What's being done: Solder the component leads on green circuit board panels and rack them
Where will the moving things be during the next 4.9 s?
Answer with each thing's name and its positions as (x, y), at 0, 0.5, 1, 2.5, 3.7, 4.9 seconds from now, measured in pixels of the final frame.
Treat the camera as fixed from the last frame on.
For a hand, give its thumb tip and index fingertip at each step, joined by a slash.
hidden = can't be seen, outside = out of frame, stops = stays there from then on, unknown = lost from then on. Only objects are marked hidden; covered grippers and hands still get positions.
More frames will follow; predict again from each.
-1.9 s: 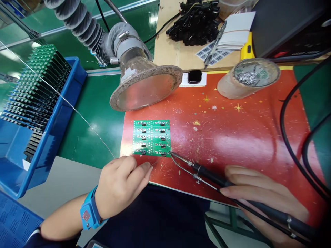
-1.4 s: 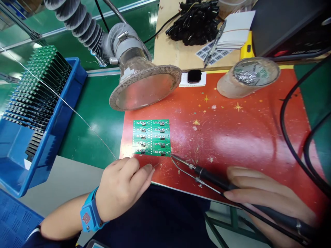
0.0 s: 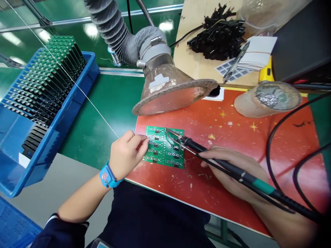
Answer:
black and green soldering iron: (235, 172) (235, 172) (236, 174) (237, 179) (240, 187) (243, 199)
thin silver solder wire: (70, 77) (72, 74) (75, 76) (79, 79) (77, 84) (75, 87)
left hand: (146, 138)/(144, 139) (148, 138)/(146, 138) (151, 139)/(149, 139) (155, 144)/(152, 145) (158, 151)/(154, 152) (161, 163)/(158, 161)
right hand: (209, 160)/(200, 157) (207, 160)/(199, 158) (211, 165)/(203, 162) (215, 171)/(207, 170) (224, 182)/(211, 183) (227, 191)/(215, 195)

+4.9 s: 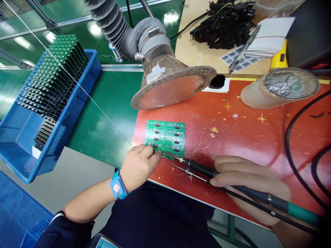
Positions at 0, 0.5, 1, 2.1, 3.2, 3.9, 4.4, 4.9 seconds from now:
black and green soldering iron: (242, 188) (242, 193) (239, 198) (237, 198) (233, 187) (235, 187) (235, 186) (237, 169)
thin silver solder wire: (78, 83) (76, 100) (72, 94) (75, 89) (80, 85) (81, 85) (81, 85) (74, 92)
left hand: (161, 155)/(159, 154) (163, 189)/(165, 184) (150, 164)/(152, 162) (153, 161)/(153, 160) (158, 148)/(156, 151) (159, 146)/(157, 148) (145, 144)/(153, 135) (154, 142)/(151, 145)
right hand: (226, 181)/(213, 185) (244, 196)/(226, 199) (229, 195)/(214, 197) (219, 191)/(205, 191) (216, 178)/(206, 179) (213, 177)/(204, 178) (210, 174)/(204, 177) (221, 164)/(211, 165)

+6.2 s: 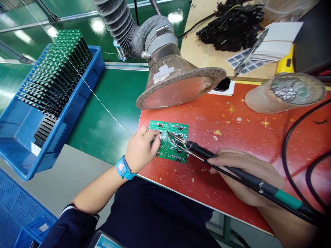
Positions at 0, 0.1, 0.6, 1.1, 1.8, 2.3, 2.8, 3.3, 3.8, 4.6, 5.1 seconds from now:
black and green soldering iron: (241, 176) (241, 174) (237, 174) (238, 168) (235, 168) (237, 165) (232, 162) (235, 159) (211, 150) (204, 147) (206, 150)
thin silver solder wire: (83, 79) (84, 77) (84, 75) (84, 78) (84, 79) (84, 77) (84, 78) (84, 75) (74, 89) (76, 84) (78, 81)
left hand: (158, 135)/(159, 133) (159, 136)/(161, 131) (163, 137)/(163, 131) (160, 131)/(159, 128) (159, 131)/(159, 124) (157, 137)/(162, 130) (158, 135)/(163, 130) (159, 131)/(160, 127) (142, 131)/(147, 126) (145, 130)/(149, 127) (146, 130)/(147, 129)
right hand: (217, 165)/(208, 163) (216, 163)/(207, 162) (212, 162)/(203, 161) (215, 159)/(206, 155) (213, 160)/(204, 157) (214, 156)/(208, 152) (210, 154)/(202, 150) (212, 152)/(206, 146) (191, 144)/(185, 138) (185, 144)/(180, 138) (188, 147)/(181, 143)

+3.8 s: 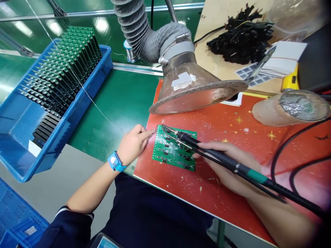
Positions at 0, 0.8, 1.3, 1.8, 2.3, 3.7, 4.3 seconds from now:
black and green soldering iron: (227, 161) (218, 158) (220, 161) (221, 166) (222, 170) (225, 175) (226, 179)
thin silver solder wire: (83, 87) (85, 83) (87, 80) (91, 80) (90, 84) (89, 86) (96, 82)
left hand: (150, 135)/(154, 131) (153, 135)/(156, 131) (154, 135)/(154, 133) (155, 136)/(153, 137) (151, 138)/(154, 137) (146, 145)/(150, 143) (148, 146)/(150, 146)
right hand: (204, 153)/(198, 146) (197, 152)/(191, 146) (200, 156)/(192, 151) (201, 161)/(193, 157) (202, 164)/(194, 161) (202, 169)/(195, 167) (205, 172)/(196, 169)

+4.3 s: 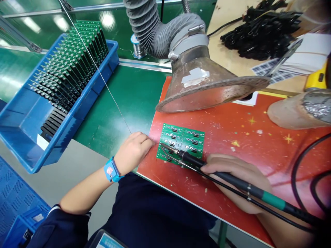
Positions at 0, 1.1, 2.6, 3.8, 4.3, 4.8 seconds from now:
black and green soldering iron: (236, 183) (240, 188) (237, 194) (248, 199) (258, 202) (240, 201)
thin silver solder wire: (102, 78) (75, 83) (104, 84) (94, 74) (96, 72) (96, 72)
left hand: (153, 145)/(155, 144) (125, 126)/(125, 126) (152, 158)/(155, 155) (118, 152)/(123, 148) (108, 144)/(103, 139) (110, 145)/(113, 138)
right hand: (213, 174)/(203, 170) (216, 179)/(207, 179) (210, 184)/(203, 186) (220, 188)/(211, 189) (229, 192)/(218, 192) (212, 190)/(204, 191)

